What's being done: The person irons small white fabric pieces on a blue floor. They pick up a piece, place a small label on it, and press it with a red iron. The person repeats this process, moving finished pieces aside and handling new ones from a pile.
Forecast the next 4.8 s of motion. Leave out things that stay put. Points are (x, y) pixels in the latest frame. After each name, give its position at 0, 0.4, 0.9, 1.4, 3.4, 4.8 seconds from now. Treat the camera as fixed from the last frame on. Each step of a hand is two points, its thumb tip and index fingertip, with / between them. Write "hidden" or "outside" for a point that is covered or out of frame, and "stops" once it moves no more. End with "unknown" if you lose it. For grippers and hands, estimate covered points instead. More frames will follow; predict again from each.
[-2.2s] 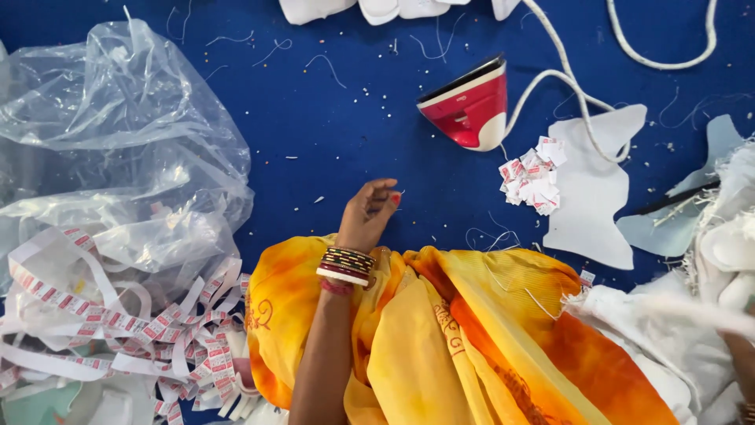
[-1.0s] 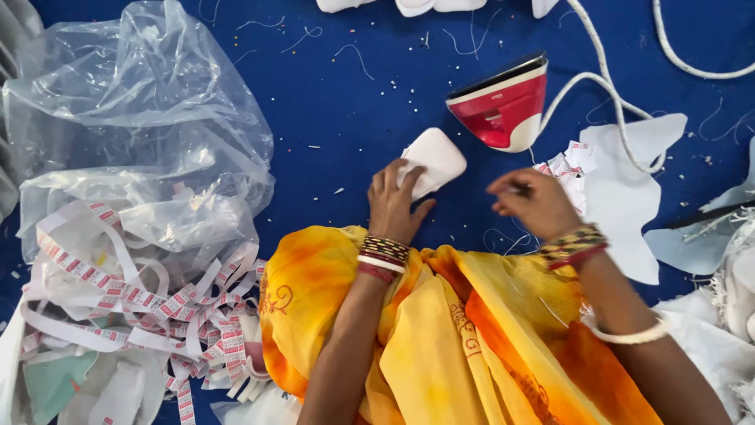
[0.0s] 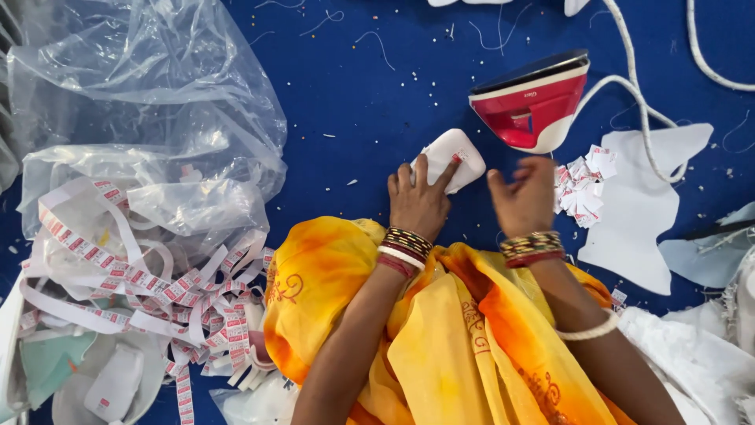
red and white iron: (533, 105) (510, 105) (490, 138) (470, 153) (562, 111) (562, 111)
white padded fabric piece: (451, 163) (450, 165) (446, 166) (433, 175) hidden hidden
white padded fabric piece: hidden hidden hidden hidden (727, 252) (450, 166)
left hand: (439, 193)/(456, 158) (440, 198)/(457, 162) (438, 193)/(444, 162) (439, 198)/(418, 155) (443, 193)/(449, 178) (443, 189)/(433, 161)
right hand: (490, 169)/(521, 157) (496, 110)/(534, 107) (456, 138)/(494, 133) (440, 151)/(478, 146) (724, 272)/(727, 258) (597, 233)/(606, 224)

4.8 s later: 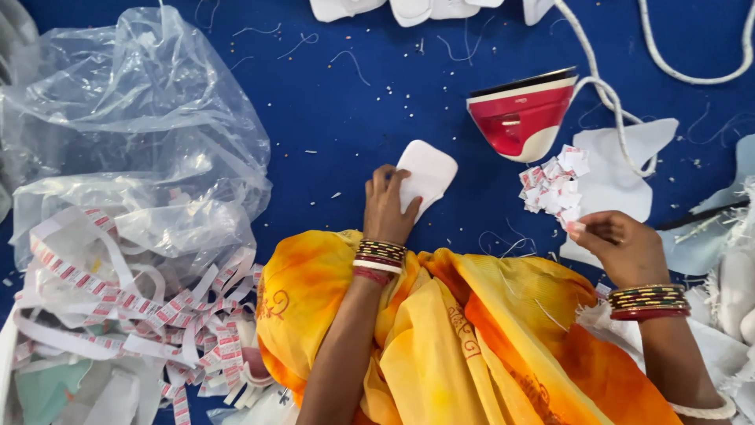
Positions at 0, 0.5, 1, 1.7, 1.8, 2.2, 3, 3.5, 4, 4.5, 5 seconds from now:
red and white iron: (524, 117) (524, 117) (524, 117) (462, 151) (462, 149) (442, 138) (437, 154) (492, 119) (506, 118) stops
white padded fabric piece: (423, 177) (419, 174) (423, 174) (420, 176) (422, 177) (419, 181) (410, 188) outside hidden hidden hidden
white padded fabric piece: hidden hidden hidden hidden hidden hidden hidden hidden hidden (706, 259) (425, 199)
small red-printed label: (574, 227) (429, 166) (427, 166) hidden hidden hidden hidden hidden hidden hidden hidden
left hand: (419, 201)/(406, 173) (419, 201)/(419, 172) (417, 202)/(423, 172) (415, 205)/(427, 170) (415, 203)/(426, 170) (416, 202)/(405, 185) (417, 198)/(387, 175) (346, 25)/outside (384, 187)/(384, 174) (414, 204)/(416, 187) (414, 207)/(404, 181)
right hand: (569, 234)/(578, 224) (427, 163)/(432, 159) (480, 185)/(512, 172) (426, 166)/(465, 153) (424, 164)/(461, 151) (408, 154)/(443, 138) (406, 160)/(438, 147) (482, 151)/(500, 133) (669, 238)/(676, 233) (679, 266)/(714, 268) (537, 217)/(541, 206)

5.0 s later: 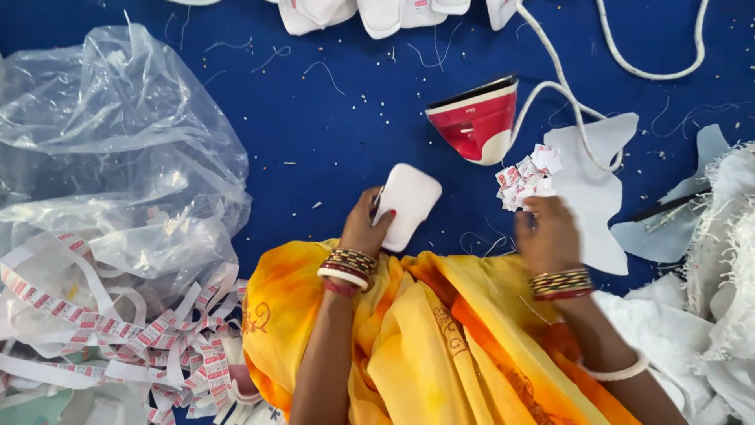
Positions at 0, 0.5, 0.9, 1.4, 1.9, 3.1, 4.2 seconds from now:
red and white iron: (478, 120) (478, 120) (478, 120) (478, 120) (478, 120) (427, 157) (439, 77)
white padded fabric piece: (406, 205) (412, 196) (412, 192) (404, 188) (405, 185) (403, 194) (349, 117)
small red-printed label: hidden (550, 211) (484, 208) (412, 182) (408, 175) hidden hidden
left hand: (396, 214)/(384, 189) (405, 212)/(389, 184) (410, 212)/(398, 191) (409, 213)/(399, 189) (406, 208)/(403, 178) (409, 213)/(387, 191) (349, 132)/(321, 109)
right hand: (516, 217)/(520, 206) (559, 212)/(567, 209) (488, 202)/(482, 198) (414, 177)/(409, 175) (437, 185)/(452, 176) (396, 166)/(431, 158) (440, 122)/(458, 95)

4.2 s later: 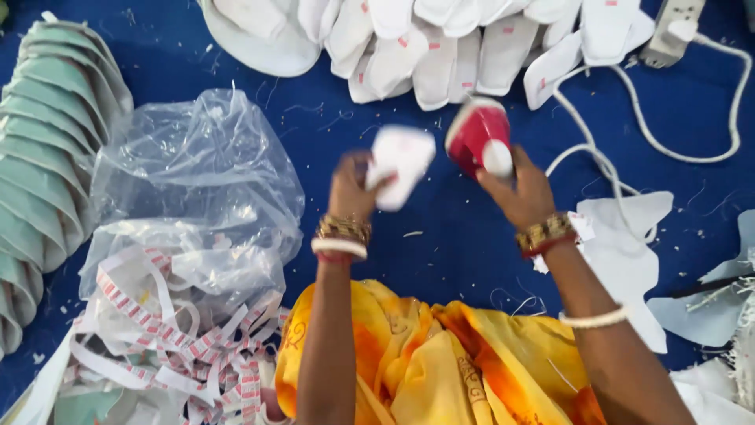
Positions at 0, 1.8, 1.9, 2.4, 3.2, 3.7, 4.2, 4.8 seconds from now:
red and white iron: (479, 139) (503, 157) (503, 157) (503, 157) (503, 157) (503, 157) (503, 157) (457, 201)
white padded fabric piece: hidden outside outside (434, 246) (432, 227) (432, 224) (433, 223) (426, 225)
small red-printed label: hidden hidden hidden hidden (567, 253) (443, 218) (440, 216) hidden
left hand: (397, 177)/(376, 157) (421, 240)/(419, 229) (421, 242)/(418, 231) (433, 251)/(424, 235) (436, 248)/(417, 225) (439, 246)/(422, 223) (433, 246)/(433, 219) (431, 247)/(431, 216)
right hand: (477, 175)/(495, 155) outside outside (491, 252)/(489, 232) (564, 254)/(572, 252) (445, 216)/(450, 212) (475, 201)/(507, 188) (428, 202)/(463, 199)

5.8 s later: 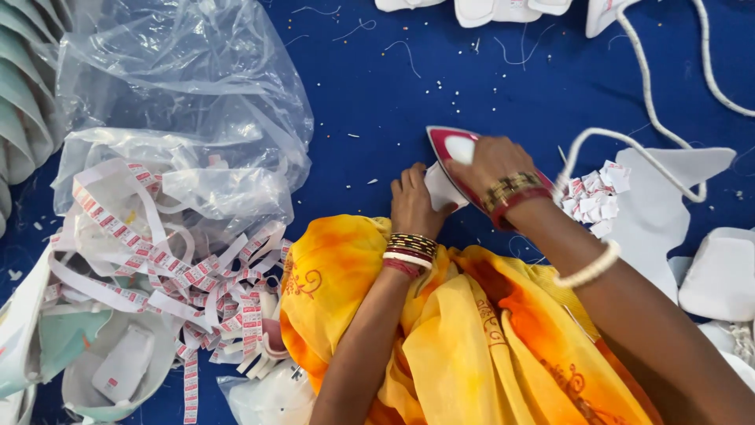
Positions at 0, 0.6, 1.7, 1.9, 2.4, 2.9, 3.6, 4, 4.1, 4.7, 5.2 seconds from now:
red and white iron: (474, 165) (510, 67) (537, 93) (537, 93) (537, 93) (537, 93) (537, 93) (537, 93) (537, 93) (497, 139) (484, 134)
white padded fabric piece: (444, 188) (413, 134) hidden hidden hidden hidden hidden hidden hidden hidden hidden
white padded fabric piece: (720, 274) (720, 274) (662, 252) (483, 204) (463, 195) (463, 195) (459, 176) (456, 174) (461, 175) stops
small red-printed label: hidden hidden hidden hidden hidden (598, 199) (468, 169) stops
thin white fabric scrap: hidden hidden hidden (430, 193) (422, 181) (377, 144) (308, 88) stops
left hand: (451, 206)/(422, 163) (410, 143)/(389, 129) (464, 204)/(467, 190) (458, 206)/(453, 185) (427, 191)/(423, 184) (338, 106)/(282, 67) (461, 216)/(462, 178) (461, 213)/(463, 170) (461, 214)/(463, 171) (460, 216)/(461, 172) (462, 218)/(455, 179)
right hand: (447, 159)/(480, 161) (501, 108)/(521, 90) (645, 243)/(651, 221) (504, 243)/(490, 222) (580, 196)/(586, 188) (606, 193)/(609, 190) (474, 165)/(469, 159) (476, 165)/(480, 158) (493, 167)/(515, 158) (474, 145)/(513, 142) (461, 136)/(494, 139)

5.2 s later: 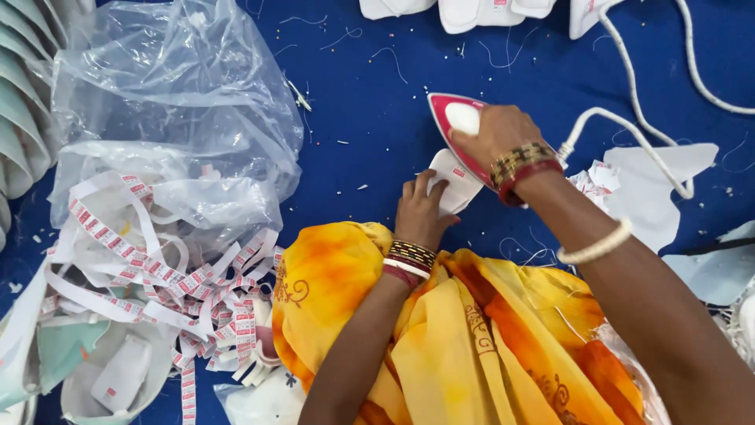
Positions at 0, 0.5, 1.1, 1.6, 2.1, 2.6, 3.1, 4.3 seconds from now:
red and white iron: (474, 136) (462, 147) (479, 77) (542, 108) stops
white padded fabric piece: (454, 181) (444, 192) (432, 185) hidden hidden hidden hidden hidden
white padded fabric piece: hidden hidden hidden hidden hidden hidden (476, 221) (449, 184)
left hand: (455, 221)/(446, 181) (451, 214)/(423, 183) (428, 189)/(403, 168) (440, 64)/(426, 32) (424, 193)/(427, 177) (454, 209)/(454, 192) (466, 230)/(467, 210) (447, 208)/(439, 185)
right hand: (451, 138)/(485, 141) (439, 153)/(468, 151) (466, 103)/(497, 85) (550, 169)/(578, 143) (719, 353)/(754, 315) (709, 338)/(743, 299) (526, 213)/(542, 193) (503, 197)/(507, 195)

